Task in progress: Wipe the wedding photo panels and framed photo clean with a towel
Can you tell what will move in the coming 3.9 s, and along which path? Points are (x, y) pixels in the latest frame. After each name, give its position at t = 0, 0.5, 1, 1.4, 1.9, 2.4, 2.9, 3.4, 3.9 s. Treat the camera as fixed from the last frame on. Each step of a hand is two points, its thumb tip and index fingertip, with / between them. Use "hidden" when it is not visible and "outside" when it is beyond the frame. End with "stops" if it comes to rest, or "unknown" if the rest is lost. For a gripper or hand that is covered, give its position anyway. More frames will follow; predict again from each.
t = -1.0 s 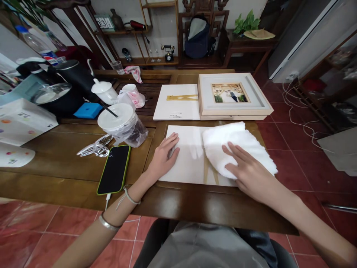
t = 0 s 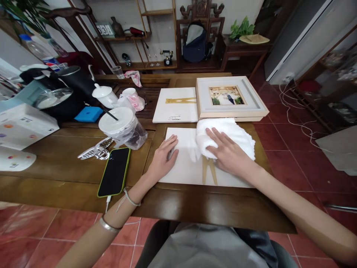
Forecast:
white towel: (224, 139) (231, 160) (269, 162) (215, 134) (222, 164) (235, 150) (208, 138) (210, 162) (202, 151)
right hand: (220, 154)/(208, 149) (224, 183)/(216, 180) (277, 175)/(279, 186) (221, 149)/(207, 147) (225, 191)/(209, 189) (250, 169)/(248, 177) (208, 159)/(195, 152) (219, 190)/(203, 187) (196, 176)/(183, 170)

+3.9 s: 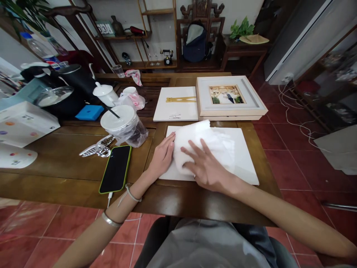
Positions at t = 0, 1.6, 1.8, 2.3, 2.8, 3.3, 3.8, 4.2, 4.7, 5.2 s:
white towel: (202, 149) (272, 143) (240, 136) (239, 149) (245, 162) (228, 136) (225, 134) (222, 134) (222, 158) (219, 147)
left hand: (174, 143)/(179, 135) (179, 148)/(182, 137) stops
right hand: (196, 173)/(184, 168) (275, 148)/(276, 152) (253, 152)/(245, 153) (248, 171)/(233, 169) (261, 178)/(253, 180) (228, 154)/(218, 149) unknown

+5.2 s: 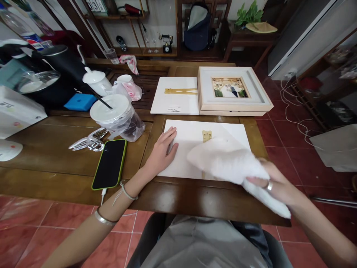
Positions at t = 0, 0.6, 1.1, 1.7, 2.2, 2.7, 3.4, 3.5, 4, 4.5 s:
white towel: (220, 144) (218, 131) (219, 180) (214, 132) (211, 180) (209, 130) (231, 141) (235, 143) (184, 127) (225, 131)

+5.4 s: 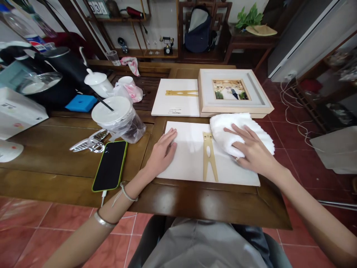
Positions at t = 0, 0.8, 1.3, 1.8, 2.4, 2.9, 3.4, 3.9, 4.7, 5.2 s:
white towel: (239, 134) (252, 182) (237, 137) (247, 184) (228, 137) (225, 185) (224, 138) (219, 156) (209, 134) (211, 177)
right hand: (239, 153)/(234, 153) (266, 213)/(242, 205) (223, 149)/(221, 145) (245, 220)/(247, 218) (214, 142)/(214, 145) (232, 221)/(222, 221) (217, 146)/(216, 152) (209, 187)/(200, 180) (200, 150)/(191, 140) (224, 210)/(213, 213)

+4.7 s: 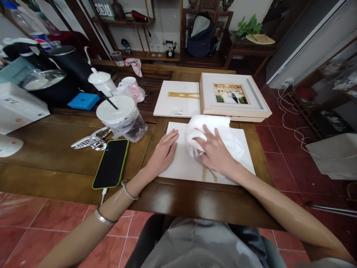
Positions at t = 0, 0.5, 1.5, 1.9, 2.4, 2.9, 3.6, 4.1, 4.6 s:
white towel: (209, 136) (211, 178) (204, 170) (232, 125) (189, 127) (210, 129) (237, 132) (248, 176) (241, 149)
right hand: (201, 151)/(192, 141) (223, 210)/(212, 212) (213, 189)/(203, 189) (223, 137)/(227, 133) (197, 130)/(185, 128) unknown

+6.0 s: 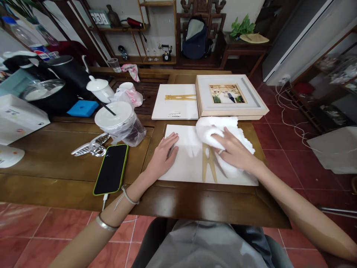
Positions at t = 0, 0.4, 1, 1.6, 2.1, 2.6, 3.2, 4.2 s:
white towel: (223, 138) (224, 173) (225, 141) (217, 171) (216, 144) (210, 158) (219, 144) (211, 161)
right hand: (218, 150)/(208, 146) (230, 207)/(209, 203) (220, 141)/(223, 147) (220, 202)/(202, 197) (218, 157)/(213, 156) (205, 189)/(194, 185) (221, 156)/(210, 155) (233, 186)/(219, 184)

